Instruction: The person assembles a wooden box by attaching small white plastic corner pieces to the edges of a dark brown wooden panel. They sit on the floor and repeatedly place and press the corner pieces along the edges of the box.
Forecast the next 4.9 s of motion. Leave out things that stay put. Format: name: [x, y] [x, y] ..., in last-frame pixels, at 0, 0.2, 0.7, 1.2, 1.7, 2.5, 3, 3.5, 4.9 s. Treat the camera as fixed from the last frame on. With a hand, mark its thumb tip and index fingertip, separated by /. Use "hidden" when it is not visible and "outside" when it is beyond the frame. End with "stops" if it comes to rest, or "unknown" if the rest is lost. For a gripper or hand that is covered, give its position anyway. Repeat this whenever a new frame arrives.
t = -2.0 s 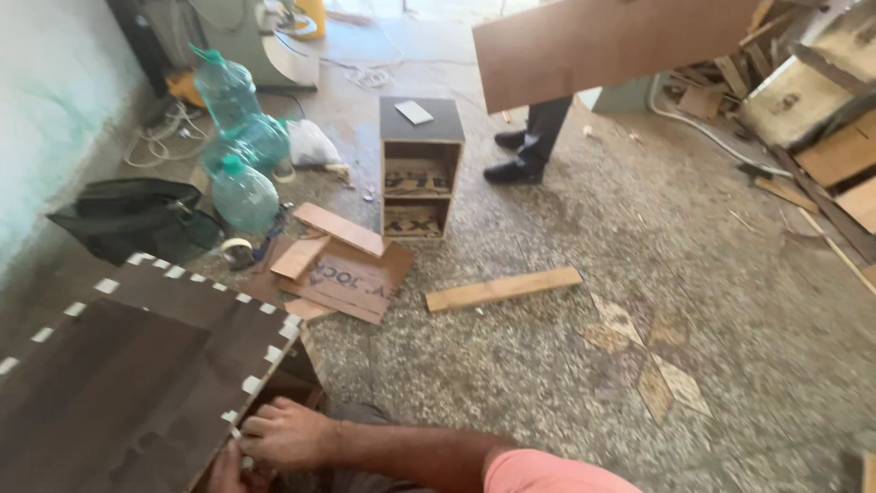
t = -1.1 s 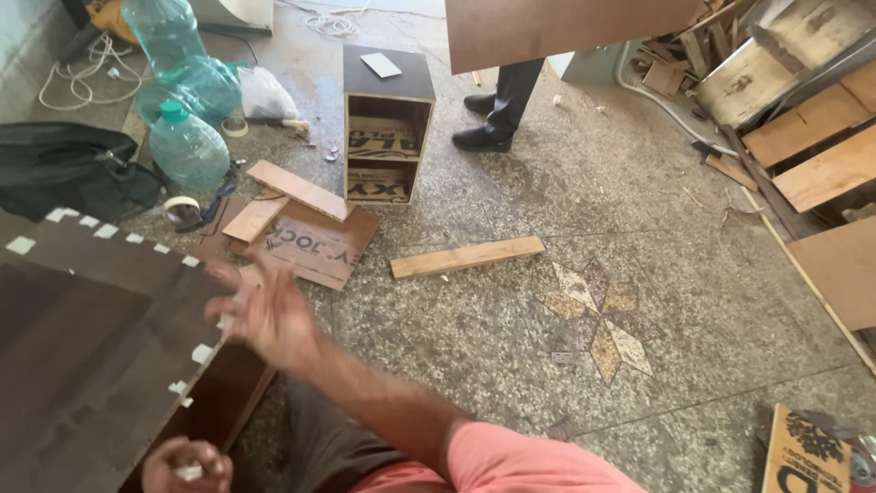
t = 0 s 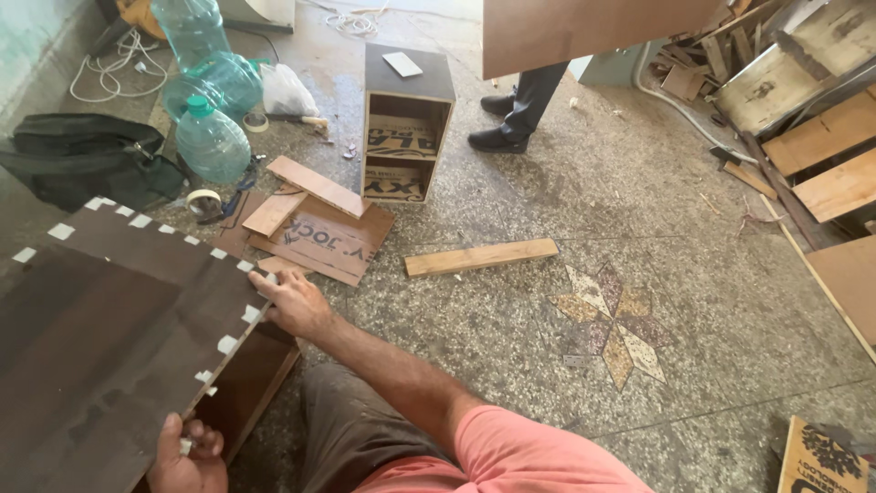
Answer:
dark brown wooden box: [123, 345] [121, 347] [71, 386] stops
crumpled wad of white tape: [185, 446] [183, 459] [178, 459] [172, 459] [165, 459] [177, 445] [184, 443] [187, 445] [191, 440]
small white tape piece: [203, 375] [203, 375] [203, 375] [203, 375] [203, 375] [175, 407] [178, 405] hidden hidden
left hand: [163, 420]/[160, 414] [166, 423]/[178, 419] [211, 431]/[215, 428] [219, 448]/[229, 441] [129, 443]/[165, 435] [144, 431]/[178, 425] [148, 429]/[182, 424] [158, 426]/[181, 412] [174, 419]/[186, 414]
right hand: [264, 315]/[251, 274] [272, 324]/[258, 283] [285, 338]/[268, 293] [230, 419]/[211, 389] [184, 413]/[162, 388] [178, 407]/[167, 400] [179, 401]/[169, 397] [185, 400]/[176, 395] [300, 211]/[310, 213]

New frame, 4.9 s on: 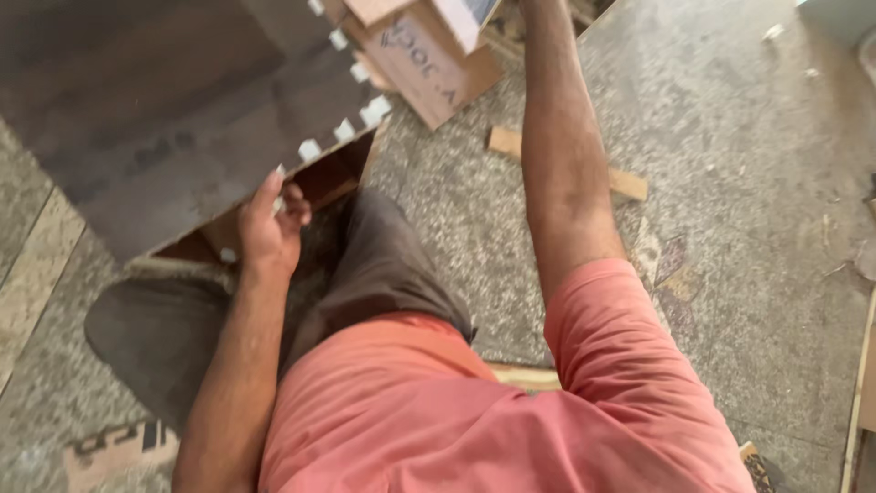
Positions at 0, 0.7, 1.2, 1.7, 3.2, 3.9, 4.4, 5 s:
crumpled wad of white tape: [279, 205] [283, 203] [284, 206] [286, 208] [280, 204] [298, 191] [298, 200] hidden
small white tape piece: [309, 149] [309, 149] [309, 149] [309, 149] [309, 149] [309, 149] [309, 149] [295, 132]
left hand: [271, 179]/[281, 179] [281, 184]/[285, 172] [280, 197]/[280, 178] [286, 180]/[294, 173] [282, 179]/[292, 167] [292, 175]/[302, 176] [297, 180]/[301, 173] [300, 181]/[305, 173]
right hand: [460, 21]/[469, 29] outside outside outside [279, 149]/[280, 146] [317, 183]/[306, 175] [312, 146]/[307, 118] [310, 143]/[311, 128]

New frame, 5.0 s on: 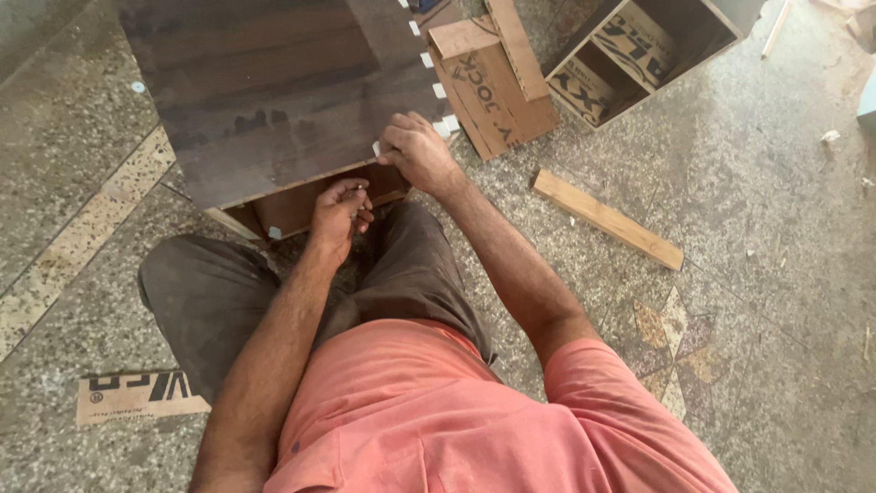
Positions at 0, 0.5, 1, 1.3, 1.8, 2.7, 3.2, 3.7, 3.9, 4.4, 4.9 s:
crumpled wad of white tape: hidden hidden hidden hidden hidden [381, 205] [389, 205] [389, 205] [388, 212] [394, 204] [396, 180]
small white tape piece: [420, 141] [420, 141] [420, 141] [420, 141] [420, 141] [420, 141] [409, 144] [416, 144] [408, 152] [408, 156] [397, 165]
left hand: [361, 192]/[367, 186] [361, 193]/[367, 186] [362, 195]/[369, 188] [363, 193]/[368, 186] [365, 194]/[369, 187] [380, 191]/[386, 191] [387, 194]/[394, 190] [387, 195]/[393, 191] [390, 200]/[396, 197] [390, 192]/[399, 192] [396, 172]/[402, 179]
right hand: [381, 161]/[385, 147] [383, 161]/[380, 141] [379, 162]/[381, 147] [380, 159]/[380, 143] [385, 146]/[379, 143] [416, 156]/[423, 142] [409, 156]/[417, 142] [422, 142]/[424, 132] [417, 142]/[423, 140] [421, 165]/[423, 161] [418, 182]/[417, 175]

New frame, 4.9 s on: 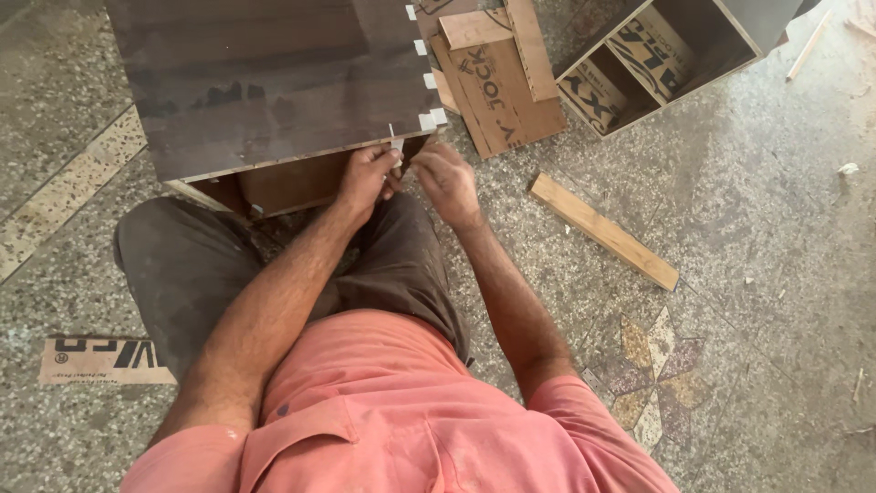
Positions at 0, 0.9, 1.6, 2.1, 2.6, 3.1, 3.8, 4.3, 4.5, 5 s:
crumpled wad of white tape: [396, 160] [379, 190] [381, 185] [379, 192] [392, 203] [381, 210] [380, 207] [387, 205] [383, 207] [411, 175]
small white tape piece: [397, 144] [384, 178] [385, 174] [384, 181] hidden hidden hidden hidden hidden hidden
small white tape piece: [439, 116] [435, 125] [443, 123] [448, 122] [404, 187] hidden hidden hidden hidden hidden
small white tape piece: [427, 122] [427, 122] [427, 122] [427, 122] [427, 122] [427, 122] [403, 120] [449, 119] [454, 125] [430, 151]
left hand: [397, 152]/[402, 160] [378, 187]/[380, 195] [380, 184]/[382, 192] [380, 192]/[387, 190] [397, 188]/[399, 200] [386, 188]/[391, 194] [387, 187]/[391, 194] [396, 184]/[401, 188] [391, 189]/[399, 190] [414, 158]/[417, 171]
right hand: [417, 164]/[417, 156] [439, 122]/[447, 122] [445, 127]/[436, 112] [463, 121]/[466, 105] [419, 199]/[416, 194] [429, 142]/[443, 110] [429, 141]/[443, 122] [444, 124]/[454, 121] [445, 141]/[451, 140] [420, 183]/[419, 174]

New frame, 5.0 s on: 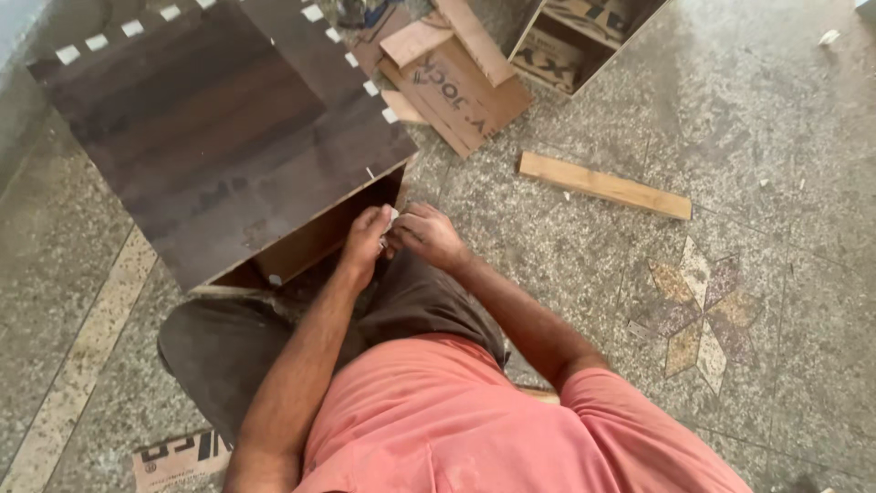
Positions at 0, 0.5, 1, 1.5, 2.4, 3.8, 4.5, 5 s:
dark brown wooden box: [226, 137] [226, 137] [267, 169] [221, 169] [222, 155] [252, 156] [254, 147] [254, 147]
crumpled wad of white tape: [387, 227] [335, 276] [292, 275] [144, 264] hidden [95, 251] [176, 288] [150, 291]
left hand: [385, 211]/[392, 222] [328, 269]/[334, 269] [272, 255]/[289, 270] [116, 256]/[135, 261] [144, 151]/[160, 159] [96, 230]/[112, 233] [156, 257]/[171, 263] [130, 251]/[135, 247]
right hand: [397, 233]/[394, 225] [416, 178]/[423, 164] [402, 166]/[411, 171] [310, 235]/[335, 237] [296, 79]/[308, 66] [393, 173]/[405, 162] [572, 107]/[545, 69] [321, 208]/[307, 204]

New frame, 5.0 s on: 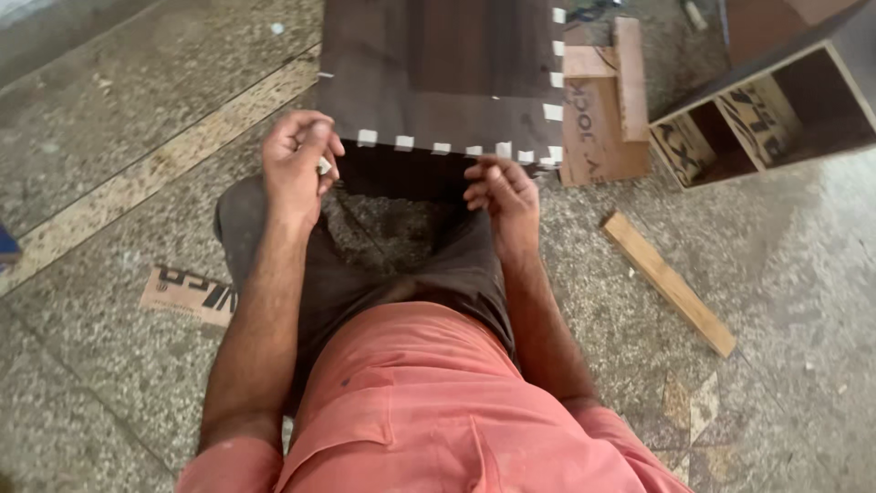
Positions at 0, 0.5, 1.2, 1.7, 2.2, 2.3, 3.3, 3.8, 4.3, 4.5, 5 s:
crumpled wad of white tape: [324, 166] [348, 155] [379, 142] [379, 141] [390, 144] [389, 145] [372, 194] [366, 213] [354, 179] [349, 165] [379, 109]
left hand: [330, 124]/[333, 122] [380, 138]/[387, 106] [379, 138]/[387, 103] [382, 137]/[385, 104] [386, 145]/[390, 120] [385, 144]/[389, 119] unknown
right hand: [495, 170]/[481, 159] [432, 251]/[431, 243] [434, 253]/[433, 244] [432, 258]/[432, 246] [434, 263]/[436, 254] [435, 264]/[438, 255] [447, 257]/[443, 252] [441, 257]/[437, 253] stops

